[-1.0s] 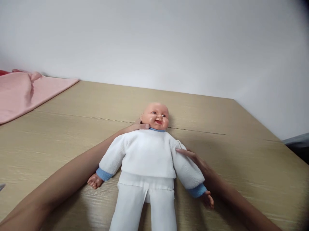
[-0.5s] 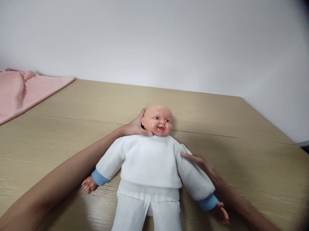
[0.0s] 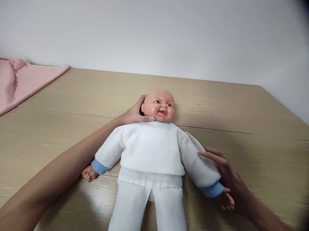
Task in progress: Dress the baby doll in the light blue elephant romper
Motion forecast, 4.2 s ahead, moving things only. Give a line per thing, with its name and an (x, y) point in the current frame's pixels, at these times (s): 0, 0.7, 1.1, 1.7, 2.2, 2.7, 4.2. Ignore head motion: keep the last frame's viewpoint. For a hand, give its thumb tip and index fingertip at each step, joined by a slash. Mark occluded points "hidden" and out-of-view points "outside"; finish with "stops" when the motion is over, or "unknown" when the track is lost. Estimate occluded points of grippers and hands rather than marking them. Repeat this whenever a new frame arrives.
baby doll in white top with blue cuffs: (152, 163) (150, 158) (150, 159) (151, 161) (150, 170) stops
left hand: (153, 122)/(153, 98) (151, 118)/(150, 97) (150, 118)/(150, 97) (148, 116)/(149, 97) (126, 100)/(127, 98) (121, 104)/(122, 102) outside
right hand: (210, 173)/(201, 155) (204, 173)/(196, 156) (204, 175)/(195, 157) unknown

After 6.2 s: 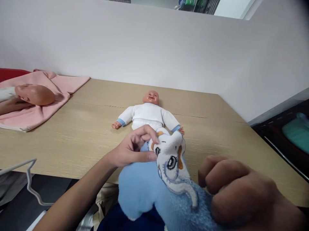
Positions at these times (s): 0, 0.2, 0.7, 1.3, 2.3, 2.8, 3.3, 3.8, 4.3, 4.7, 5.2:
light blue elephant romper: (167, 189) (167, 177) (155, 153) (167, 147) (159, 158) (156, 151) (155, 146) (155, 145) (154, 149) (157, 148) (156, 163)
left hand: (157, 159)/(157, 147) (155, 152)/(155, 146) (150, 138)/(152, 116) (156, 148)/(160, 138) (144, 144)/(150, 147) (146, 161)/(152, 152) (139, 142)/(145, 147) (140, 147)/(142, 153) (145, 149)/(147, 144) (152, 147)/(146, 153) (147, 152)/(146, 146)

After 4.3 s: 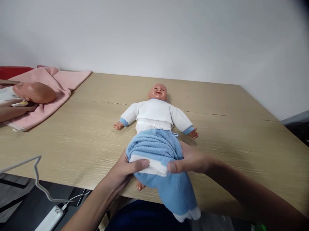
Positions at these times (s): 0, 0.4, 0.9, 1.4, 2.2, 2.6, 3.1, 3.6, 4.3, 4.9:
light blue elephant romper: (162, 164) (166, 159) (165, 182) (152, 194) (151, 182) (153, 170) (153, 160) (154, 157) (154, 159) (159, 165)
left hand: (151, 165)/(153, 153) (159, 158)/(151, 163) (152, 168)/(152, 156) (134, 189)/(134, 168) (138, 179)/(139, 168) (136, 171)/(139, 156) (138, 162)/(136, 151) (140, 158)/(135, 152) (132, 164)/(133, 146) (130, 165)/(135, 159)
right hand: (165, 171)/(144, 153) (165, 156)/(161, 152) (160, 177)/(153, 174) (149, 196)/(138, 195) (153, 177)/(157, 169) (156, 172)/(155, 156) (150, 165)/(145, 147) (152, 157)/(149, 151) (165, 155)/(159, 147) (171, 150)/(175, 149)

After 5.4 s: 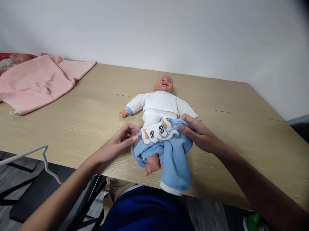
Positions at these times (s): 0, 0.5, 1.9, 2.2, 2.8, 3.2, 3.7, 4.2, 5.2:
light blue elephant romper: (164, 148) (168, 151) (171, 149) (169, 144) (169, 141) (179, 154) (180, 159) (174, 157) (171, 145)
left hand: (140, 137)/(140, 133) (181, 144)/(176, 139) (173, 154)/(169, 155) (172, 143)/(172, 145) (173, 149)/(174, 144) (174, 154)/(180, 145) (173, 153)/(182, 135) (171, 154)/(186, 134) (171, 146)/(181, 133)
right hand: (177, 125)/(179, 130) (181, 138)/(179, 137) (184, 164)/(176, 158) (187, 143)/(182, 152) (181, 146)/(176, 141) (183, 161)/(181, 150) (190, 165)/(189, 160) (185, 161)/(187, 155) (182, 154)/(188, 146)

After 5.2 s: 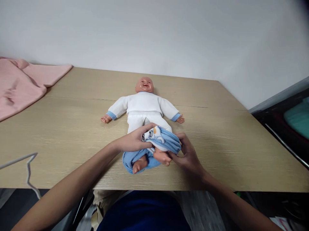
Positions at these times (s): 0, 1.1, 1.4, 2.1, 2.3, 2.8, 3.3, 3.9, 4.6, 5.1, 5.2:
baby doll in white top with blue cuffs: (144, 109) (146, 106) (146, 106) (146, 106) (146, 106) (146, 106) (147, 101) (144, 97) (146, 98) (149, 98) (150, 99)
light blue elephant romper: (155, 144) (152, 143) (151, 141) (147, 137) (144, 132) (144, 127) (141, 123) (143, 120) (147, 121) (151, 120) (153, 122)
left hand: (155, 145)/(163, 131) (138, 151)/(134, 149) (134, 145)/(133, 146) (133, 131)/(132, 131) (133, 123)/(131, 126) (135, 113)/(134, 115) unknown
right hand: (167, 151)/(171, 142) (166, 129)/(164, 131) (159, 130)/(160, 128) (156, 124)/(154, 121) (155, 118)/(153, 116) (154, 112)/(153, 112) (155, 108)/(154, 109) (157, 106)/(158, 107) (166, 126)/(163, 120) unknown

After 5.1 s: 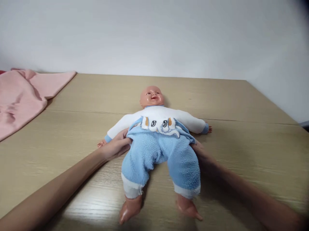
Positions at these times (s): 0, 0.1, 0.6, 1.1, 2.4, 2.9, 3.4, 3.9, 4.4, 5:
baby doll in white top with blue cuffs: (157, 120) (159, 121) (160, 126) (160, 126) (162, 126) (160, 125) (163, 128) (158, 127) (162, 130) (157, 129)
light blue elephant romper: (160, 146) (162, 148) (162, 154) (160, 153) (165, 153) (161, 152) (164, 156) (161, 156) (155, 155) (154, 155)
left hand: (137, 144)/(137, 136) (137, 146)/(139, 138) (137, 144)/(145, 139) (138, 151)/(144, 135) (142, 138)/(143, 139) (145, 144)/(142, 134) (139, 140)/(140, 140) (134, 132)/(135, 133) (130, 140)/(132, 138) (127, 119)/(128, 120)

